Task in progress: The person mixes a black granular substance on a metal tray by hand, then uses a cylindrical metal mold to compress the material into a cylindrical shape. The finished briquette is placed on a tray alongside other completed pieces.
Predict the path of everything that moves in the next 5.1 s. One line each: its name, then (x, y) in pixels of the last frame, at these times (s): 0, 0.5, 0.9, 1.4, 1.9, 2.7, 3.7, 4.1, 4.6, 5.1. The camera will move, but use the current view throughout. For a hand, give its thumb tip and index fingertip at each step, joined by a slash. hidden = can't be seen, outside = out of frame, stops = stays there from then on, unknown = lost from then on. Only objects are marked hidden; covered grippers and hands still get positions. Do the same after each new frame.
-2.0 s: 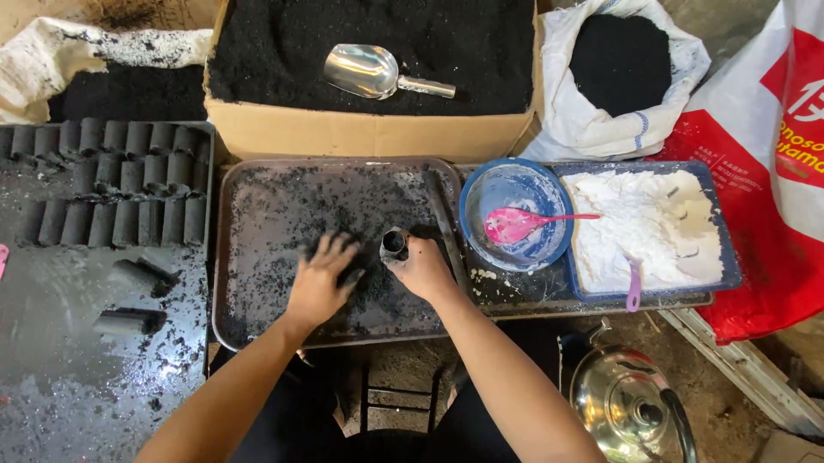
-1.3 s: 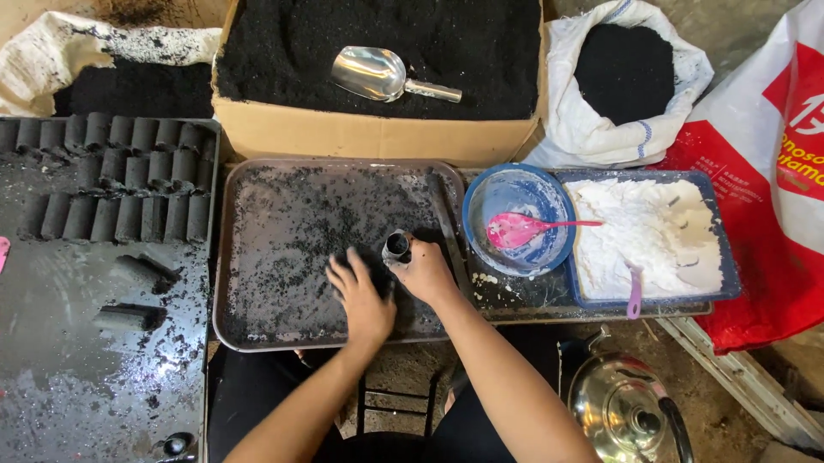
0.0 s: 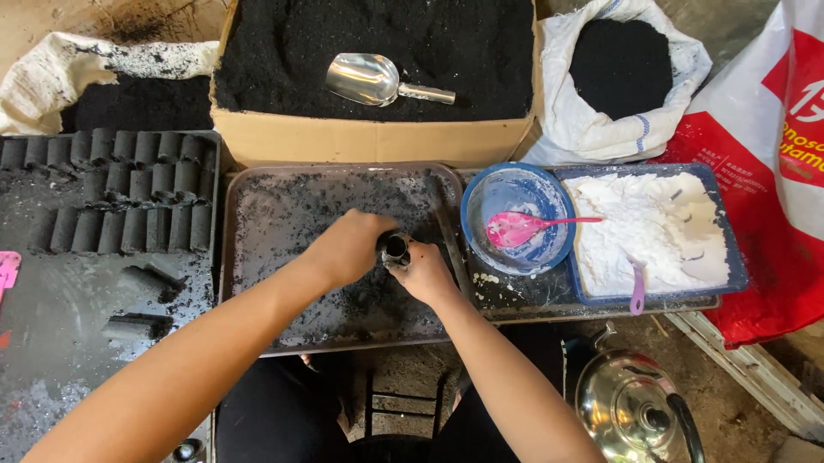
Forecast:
left hand: (370, 242)/(399, 227) (381, 245)/(410, 226) (379, 242)/(410, 224) (381, 249)/(412, 221) (372, 263)/(396, 224) (366, 290)/(340, 249) (363, 262)/(341, 215) (363, 305)/(369, 265) (351, 306)/(365, 287) (367, 249)/(389, 232)

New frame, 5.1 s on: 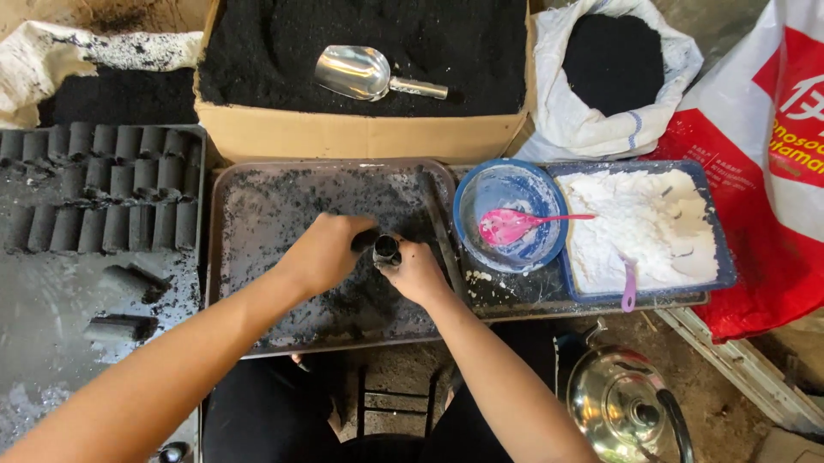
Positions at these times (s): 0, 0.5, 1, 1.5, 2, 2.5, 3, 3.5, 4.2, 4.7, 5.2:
short cylindrical metal mold: (386, 250) (385, 247) (385, 249) (385, 249) (385, 247) (380, 248) (371, 247) (368, 251) (363, 256) (375, 250) (376, 247)
long gray plunger rod: (447, 253) (447, 253) (447, 253) (447, 253) (447, 253) (447, 253) (447, 253) (447, 253) (447, 253) (445, 261) (430, 247)
left hand: (356, 245)/(379, 227) (370, 239)/(398, 220) (372, 253)/(397, 221) (380, 245)/(385, 222) (391, 233)/(379, 208) (374, 264)/(381, 225) (365, 267)/(374, 228) (363, 274)/(373, 232) (363, 279)/(376, 238) (364, 265)/(378, 229) (362, 272)/(378, 229)
right hand: (383, 258)/(391, 260) (383, 260)/(390, 257) (382, 261)/(393, 259) (379, 253)/(386, 253) (383, 253)/(385, 248) (385, 264)/(378, 241) (373, 243)/(384, 225) (379, 241)/(390, 234) (373, 249)/(381, 243) (450, 298)/(449, 301) (438, 260)/(408, 255)

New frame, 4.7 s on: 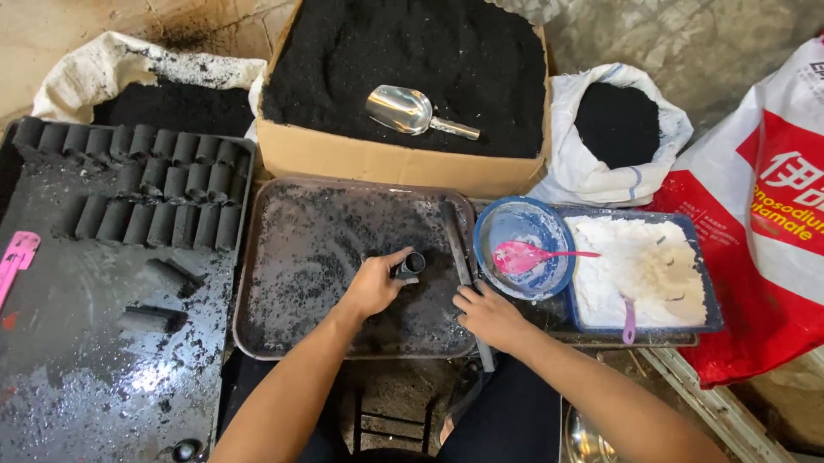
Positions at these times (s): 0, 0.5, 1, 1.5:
long gray plunger rod: (466, 284) (460, 268) (502, 252) (536, 237)
right hand: (471, 317)/(471, 320) (469, 279)/(445, 271) (501, 218)/(488, 254) (552, 194)/(528, 248)

